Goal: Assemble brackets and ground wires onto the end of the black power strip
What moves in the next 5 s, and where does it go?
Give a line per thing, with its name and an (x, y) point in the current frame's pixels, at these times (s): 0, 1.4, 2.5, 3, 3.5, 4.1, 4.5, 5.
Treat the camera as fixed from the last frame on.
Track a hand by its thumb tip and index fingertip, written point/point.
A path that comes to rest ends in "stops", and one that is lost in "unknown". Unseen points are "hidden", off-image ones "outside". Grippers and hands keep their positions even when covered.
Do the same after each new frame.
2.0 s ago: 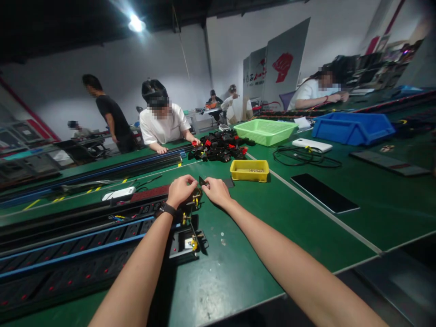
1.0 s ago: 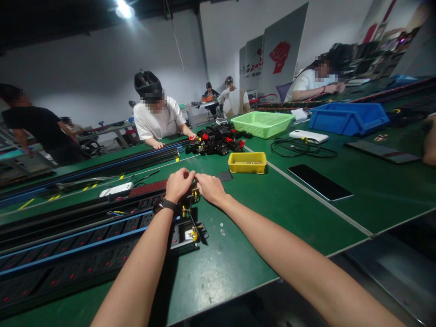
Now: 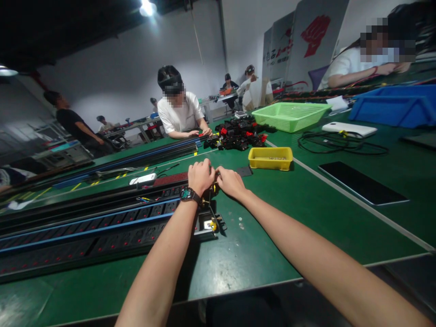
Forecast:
left hand: (212, 168)/(210, 167) (215, 171)/(213, 170) (209, 176)/(206, 178) (209, 175)/(205, 177) (209, 174)/(207, 175) (210, 176)/(210, 180) stops

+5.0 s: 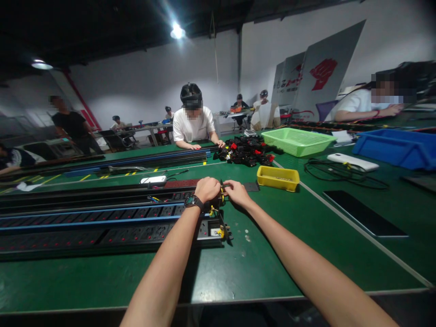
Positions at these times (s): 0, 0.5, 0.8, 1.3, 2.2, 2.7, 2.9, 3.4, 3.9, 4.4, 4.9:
black metal bracket: (252, 187) (252, 187) (252, 187) (251, 188) (249, 191) (247, 196) (246, 195) (247, 190) (248, 191) (243, 192) (235, 197)
left hand: (221, 188)/(216, 188) (209, 185)/(213, 188) (197, 231)/(205, 232) (208, 257)/(214, 261) (211, 261)/(217, 266) stops
right hand: (226, 189)/(221, 186) (230, 193)/(221, 185) (230, 193)/(221, 185) (252, 184)/(246, 176) (256, 189)/(254, 189) (254, 192)/(249, 192) (254, 192)/(248, 191) (248, 192)/(251, 193) (251, 194)/(249, 194) (244, 196)/(241, 193) (237, 200)/(234, 195)

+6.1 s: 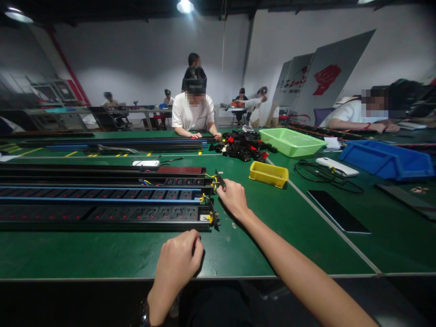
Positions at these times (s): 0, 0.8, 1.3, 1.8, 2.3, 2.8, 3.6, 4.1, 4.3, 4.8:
right hand: (222, 187)/(221, 189) (220, 186)/(219, 189) (218, 189)/(217, 183) (217, 187)/(214, 183) (212, 183)/(215, 186) (215, 183)/(215, 184) (215, 181)/(216, 185) (221, 180)/(218, 191) (222, 187)/(215, 189) (219, 186)/(218, 189)

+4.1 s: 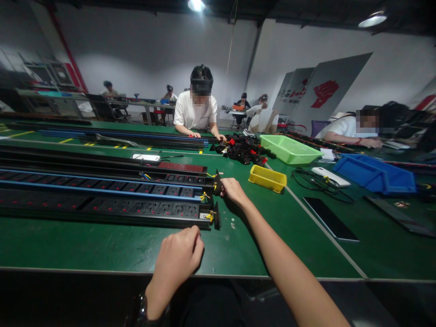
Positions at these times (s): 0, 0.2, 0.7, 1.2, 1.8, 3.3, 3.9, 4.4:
black metal bracket: (217, 216) (217, 216) (217, 216) (217, 216) (217, 216) (217, 216) (223, 220) (241, 204)
left hand: (196, 236)/(197, 241) (195, 236)/(197, 241) (195, 237)/(197, 242) (196, 238)/(197, 242) (196, 238)/(197, 243) (196, 238)/(197, 243) (196, 239)/(196, 244) (199, 234)/(201, 232)
right hand: (222, 181)/(218, 190) (222, 187)/(215, 189) (219, 186)/(218, 188) (222, 187)/(219, 189) (221, 187)/(218, 189) (221, 177)/(224, 189) (216, 205)/(227, 214) (234, 189)/(248, 199)

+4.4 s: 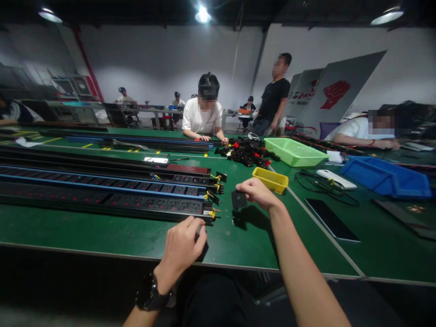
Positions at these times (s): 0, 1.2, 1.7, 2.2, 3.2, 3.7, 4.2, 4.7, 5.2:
black metal bracket: (239, 200) (237, 213) (220, 207) (222, 204) (220, 214) (216, 215) (217, 217) (217, 211) (217, 211)
left hand: (202, 227)/(204, 226) (216, 202)/(207, 208) (215, 202)/(208, 208) (217, 202)/(209, 209) (221, 221)/(212, 214) (218, 220)/(212, 216) (219, 226)/(213, 218) (216, 219)/(215, 196) (218, 217)/(218, 198)
right hand: (235, 188)/(248, 197) (226, 220)/(232, 205) (221, 220)/(216, 200) (220, 215)/(217, 197) (227, 210)/(220, 204) (219, 213)/(216, 211) stops

